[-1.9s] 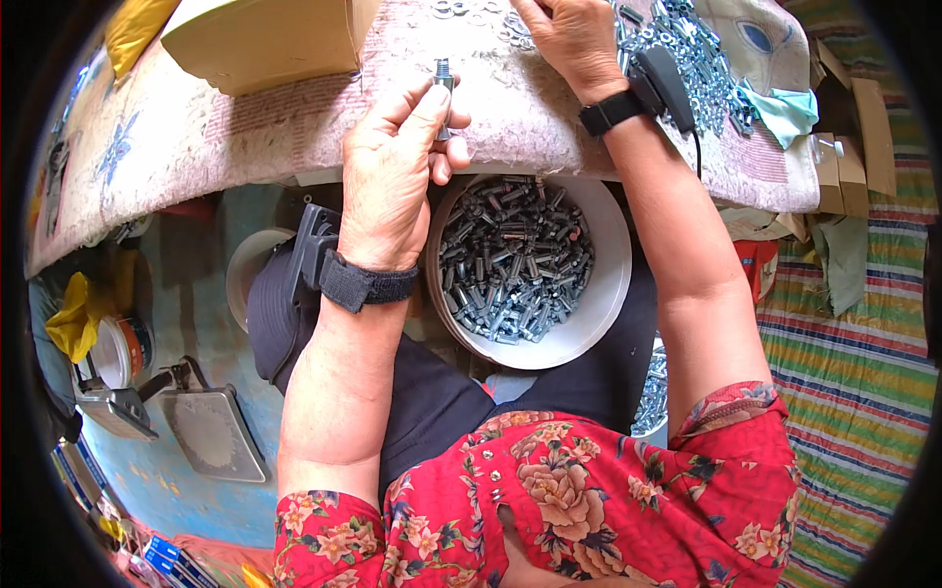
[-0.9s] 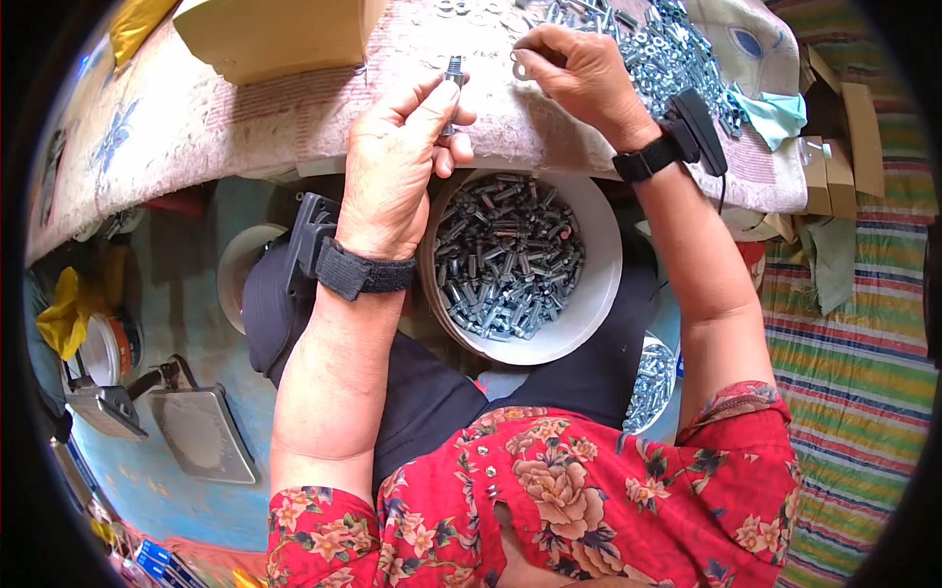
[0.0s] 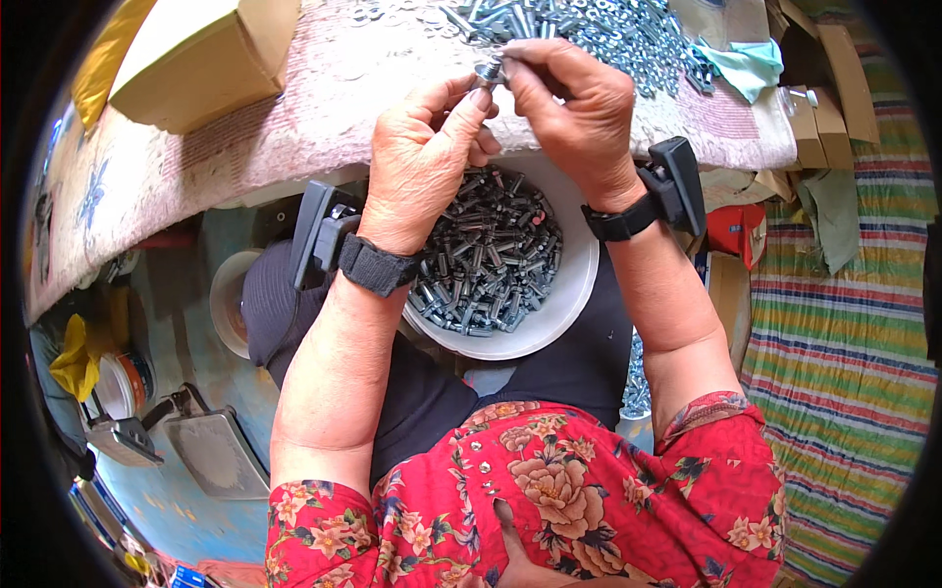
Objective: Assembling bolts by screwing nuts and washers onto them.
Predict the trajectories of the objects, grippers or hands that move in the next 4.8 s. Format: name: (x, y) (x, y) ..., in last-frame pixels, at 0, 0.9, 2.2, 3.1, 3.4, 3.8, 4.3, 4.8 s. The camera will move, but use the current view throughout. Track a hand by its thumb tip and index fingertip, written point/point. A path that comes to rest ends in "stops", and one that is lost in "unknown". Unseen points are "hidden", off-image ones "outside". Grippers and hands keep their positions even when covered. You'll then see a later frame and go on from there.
silver sleeve bolt: (480, 82) (568, 112) (552, 139) (505, 138) (525, 183) (549, 41) stops
flat metal washer: (493, 69) (587, 104) (555, 137) (507, 135) (526, 180) hidden hidden hidden
silver hex nut: hidden hidden (571, 131) (514, 123) (537, 176) hidden hidden hidden
left hand: (484, 96)/(490, 83) (564, 141)/(557, 120) (546, 154)/(550, 149) (493, 153)/(506, 149) (509, 205)/(512, 201) (517, 221)/(508, 182) (489, 147)/(490, 131) (471, 121)/(488, 127)
right hand: (515, 68)/(514, 57) (604, 95)/(605, 100) (581, 140)/(574, 115) (549, 234)/(523, 172) (529, 194)/(540, 178) (539, 64)/(560, 72) (569, 50)/(577, 59) (592, 37)/(594, 20)

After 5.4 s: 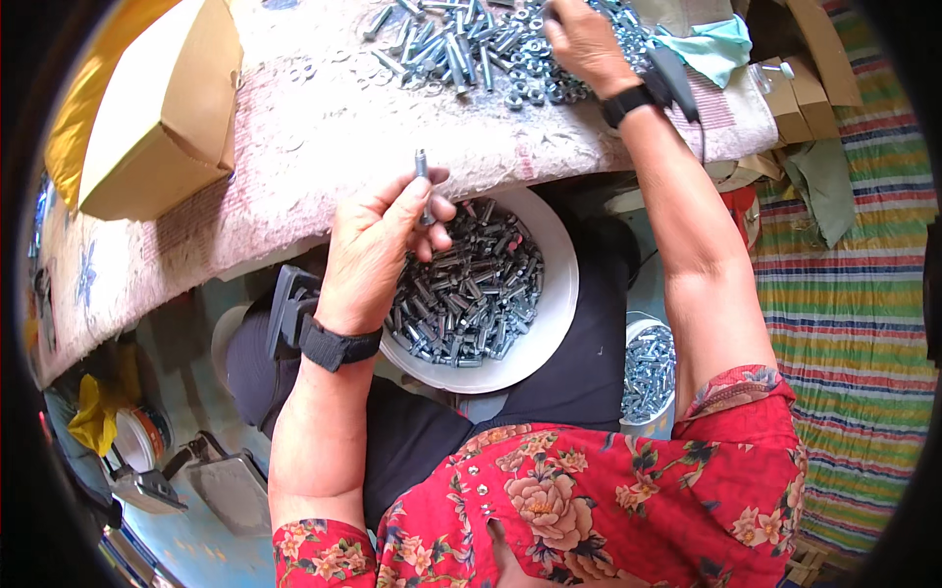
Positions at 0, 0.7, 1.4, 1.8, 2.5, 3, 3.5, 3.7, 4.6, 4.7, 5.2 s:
silver sleeve bolt: (424, 184) (407, 219) (291, 175) (286, 178) (344, 163) (456, 158) (492, 162) (484, 162) (469, 204) (457, 200) (457, 234)
flat metal washer: hidden hidden hidden (361, 123) (343, 128) (465, 139) (493, 162) (485, 162) (470, 203) (459, 200) (458, 234)
silver hex nut: hidden hidden hidden hidden hidden hidden hidden (531, 95) (475, 202) (465, 195) (473, 226)
left hand: (414, 186)/(435, 179) (421, 224)/(420, 180) (292, 199)/(303, 171) (287, 197)/(299, 173) (344, 189)/(358, 166) (454, 182)/(461, 157) (492, 182)/(498, 175) (481, 182)/(489, 174) (459, 221)/(464, 197) (451, 223)/(455, 199) (442, 254)/(462, 231)
right hand: (538, 26)/(542, 19) (407, 203)/(409, 163) (372, 56)/(379, 56) (356, 111)/(362, 105) (353, 144)/(345, 133) (480, 146)/(474, 147) (527, 106)/(529, 91) (521, 100)/(534, 91) (468, 193)/(508, 185) (465, 192)/(506, 190) (488, 244)/(473, 213)

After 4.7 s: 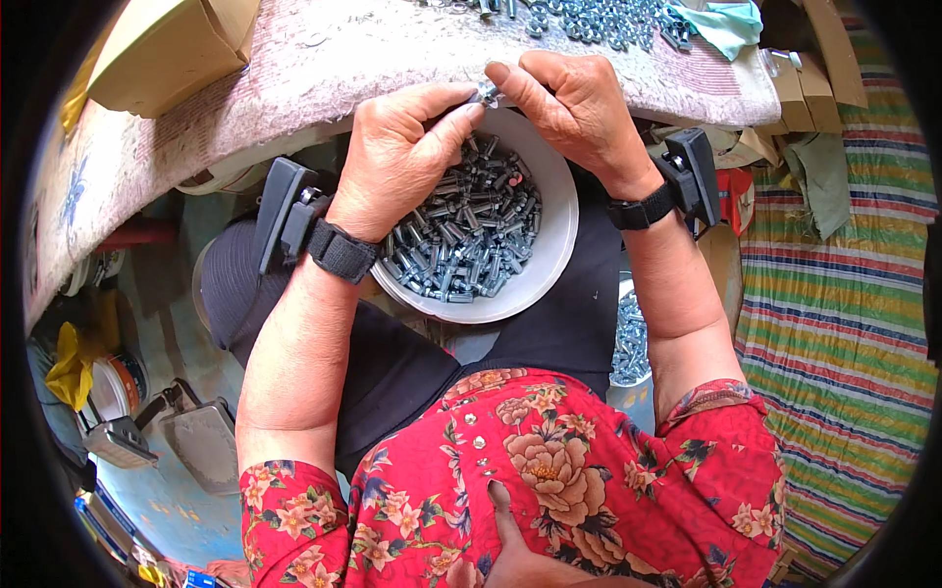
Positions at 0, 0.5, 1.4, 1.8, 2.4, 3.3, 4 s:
silver sleeve bolt: (483, 96) (480, 124) stops
flat metal washer: (484, 96) (482, 124) stops
silver hex nut: (492, 91) (501, 111) (501, 111) (500, 113) (498, 117) (495, 112) (501, 119)
left hand: (475, 115)/(480, 97) (464, 139)/(484, 125) (467, 141)/(481, 121) (469, 144)/(478, 125) (459, 140)/(476, 127) (457, 142)/(472, 124) (462, 148)/(479, 132)
right hand: (494, 84)/(531, 94) (513, 131)/(503, 99) (498, 122)/(510, 111) (485, 120)/(510, 117) (495, 131)/(496, 113) (497, 137)/(498, 108) (508, 116)/(512, 125)

